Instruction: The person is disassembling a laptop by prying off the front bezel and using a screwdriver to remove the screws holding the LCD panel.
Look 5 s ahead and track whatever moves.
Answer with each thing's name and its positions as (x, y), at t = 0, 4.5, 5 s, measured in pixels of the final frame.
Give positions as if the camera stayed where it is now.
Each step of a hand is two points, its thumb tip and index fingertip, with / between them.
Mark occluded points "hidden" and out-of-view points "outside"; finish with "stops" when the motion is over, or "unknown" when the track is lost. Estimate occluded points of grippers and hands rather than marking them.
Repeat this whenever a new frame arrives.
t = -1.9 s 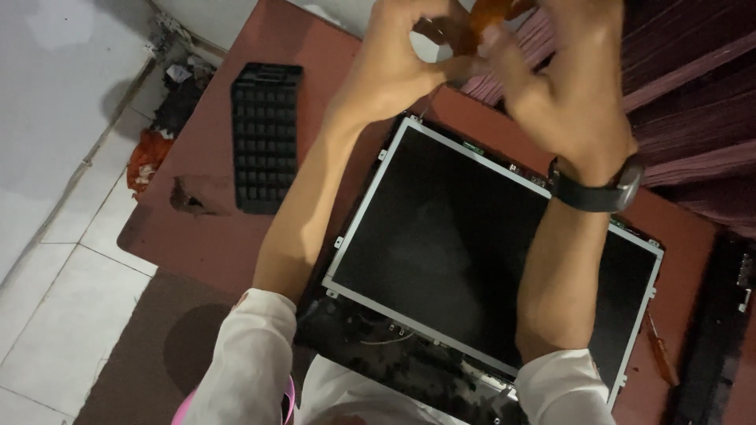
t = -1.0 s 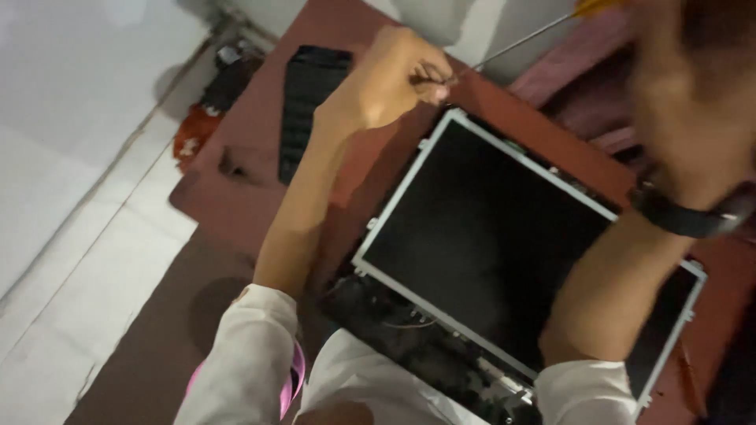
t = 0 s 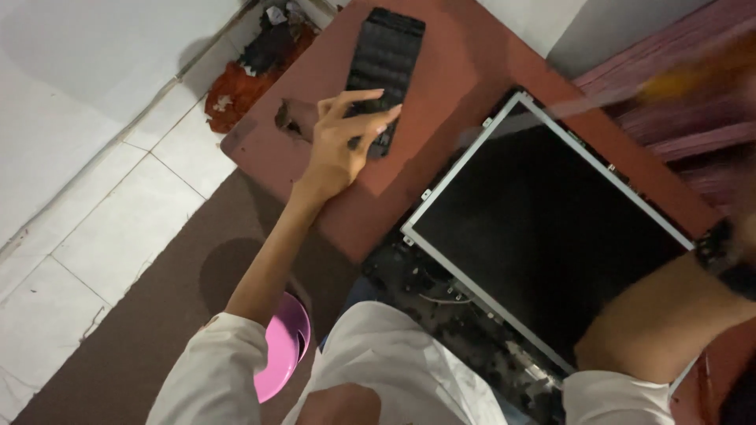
long orange-handled screwdriver: (647, 90) (572, 134) (593, 119)
left hand: (385, 120)/(401, 115) (582, 155)/(572, 135) (606, 158)/(607, 118)

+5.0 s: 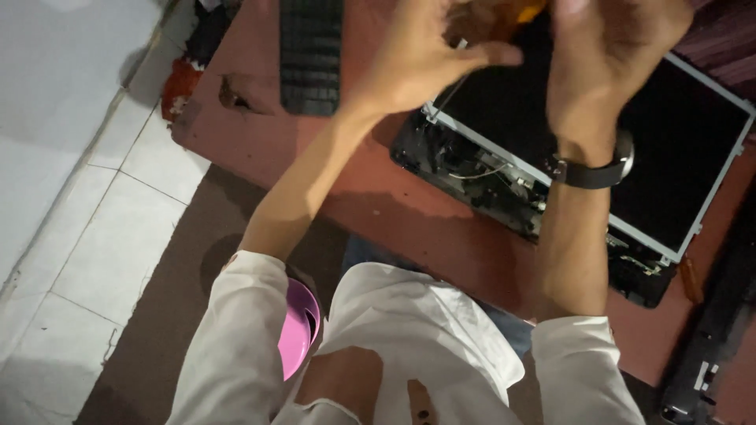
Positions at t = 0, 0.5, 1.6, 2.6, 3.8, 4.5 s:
long orange-handled screwdriver: (502, 26) (490, 27) (494, 32) (515, 48) (561, 41) (617, 39)
left hand: (524, 65)/(515, 21) (522, 73)/outside (536, 70)/(506, 31) (440, 120)/(450, 101) (425, 119)/(425, 128) (425, 115)/(434, 117)

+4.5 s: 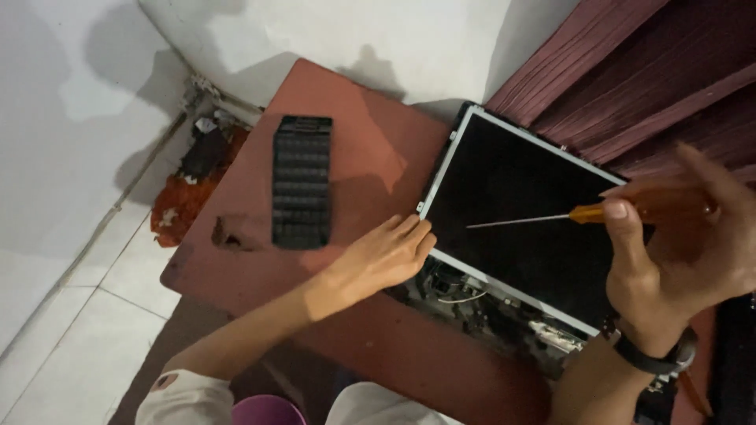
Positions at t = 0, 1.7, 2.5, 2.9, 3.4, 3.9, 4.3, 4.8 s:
long orange-handled screwdriver: (575, 215) (738, 317) outside outside outside outside outside outside
left hand: (413, 241)/(421, 243) (429, 296)/(433, 256) (659, 372)/(671, 370) (658, 370)/(657, 371) (681, 369)/(698, 367) outside outside outside
right hand: (615, 194)/(686, 151) outside outside outside outside outside outside outside

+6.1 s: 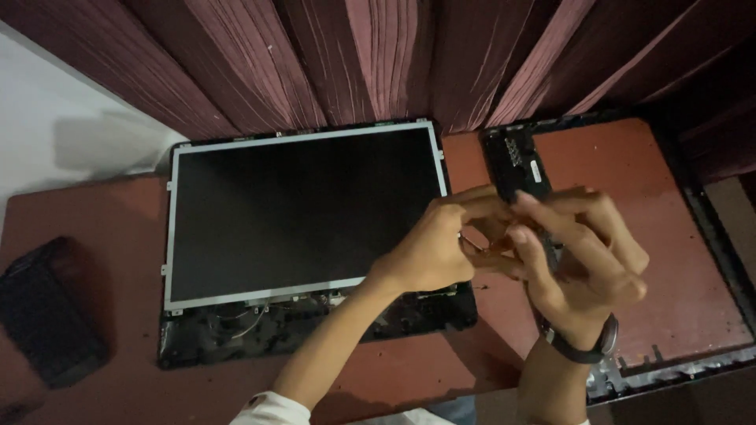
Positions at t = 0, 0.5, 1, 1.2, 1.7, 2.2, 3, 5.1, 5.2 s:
long orange-handled screwdriver: (506, 234) (516, 242) (513, 223) (513, 232) (507, 241) (504, 238) (506, 260) (344, 167) (318, 190)
left hand: (517, 263)/(531, 222) (507, 256)/(536, 238) (505, 241)/(525, 210) (511, 246)/(523, 221) (526, 278)/(495, 246) (475, 276)/(494, 255) (498, 283)/(490, 273) (24, 366)/(44, 357) (7, 371)/(40, 353)
right hand: (516, 213)/(529, 195) (539, 232)/(543, 230) (546, 210)/(553, 192) (516, 233)/(560, 206) (547, 238)/(535, 202) (489, 247)/(543, 212) (491, 218)/(520, 203) (348, 176)/(350, 175) (329, 189)/(344, 189)

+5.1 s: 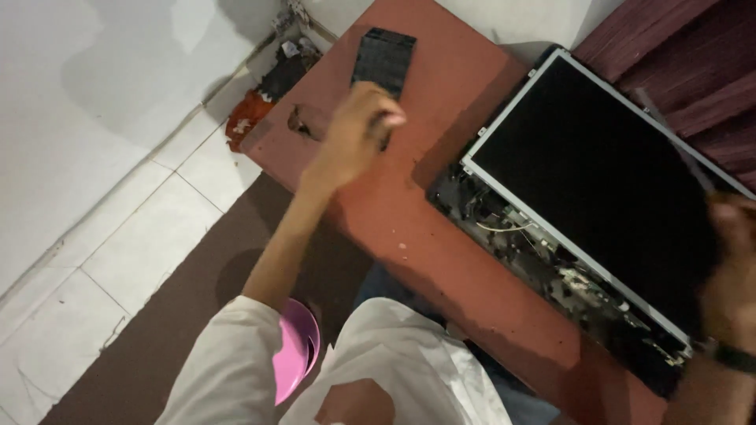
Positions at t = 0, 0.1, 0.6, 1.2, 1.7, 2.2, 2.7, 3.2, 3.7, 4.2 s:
long orange-handled screwdriver: (712, 192) (661, 186) (622, 179) (627, 181) (626, 181) (627, 184) (628, 184) (635, 182) (636, 187) outside
left hand: (404, 124)/(407, 128) (383, 115)/(388, 119) (387, 121)/(393, 125) (412, 161)/(412, 161) (372, 132)/(369, 132) (384, 137)/(387, 131) (386, 130)/(387, 124) (388, 124)/(397, 115) (455, 180)/(463, 124) (500, 203)/(521, 133)
right hand: (704, 201)/(706, 203) (674, 197)/(703, 211) (640, 201)/(662, 217) (633, 200)/(653, 217) (634, 200)/(654, 205) (629, 204)/(647, 210) (628, 207)/(646, 209) (627, 207)/(644, 210) (607, 221)/(616, 202) outside

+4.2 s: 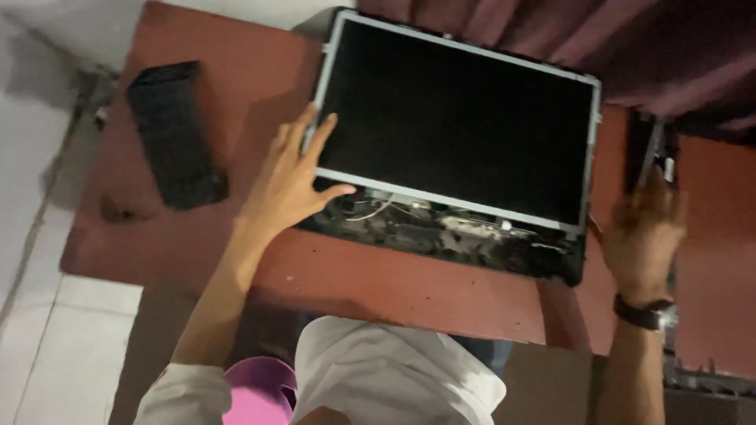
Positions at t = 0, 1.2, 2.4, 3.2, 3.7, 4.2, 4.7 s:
long orange-handled screwdriver: (647, 171) hidden (612, 179) stops
silver-framed LCD panel: (455, 122) (457, 120) (450, 163) (454, 227) (470, 198) (486, 174) (466, 174)
left hand: (353, 191)/(331, 116) (341, 176)/(316, 113) (326, 229)/(308, 181) (274, 273)/(255, 225) (311, 200)/(277, 164) (270, 118)/(266, 116) (198, 101)/(200, 94)
right hand: (625, 198)/(651, 172) (595, 145)/(588, 143) (587, 166)/(604, 196) (649, 228)/(613, 212) (650, 242)/(614, 208) outside/(729, 266) outside

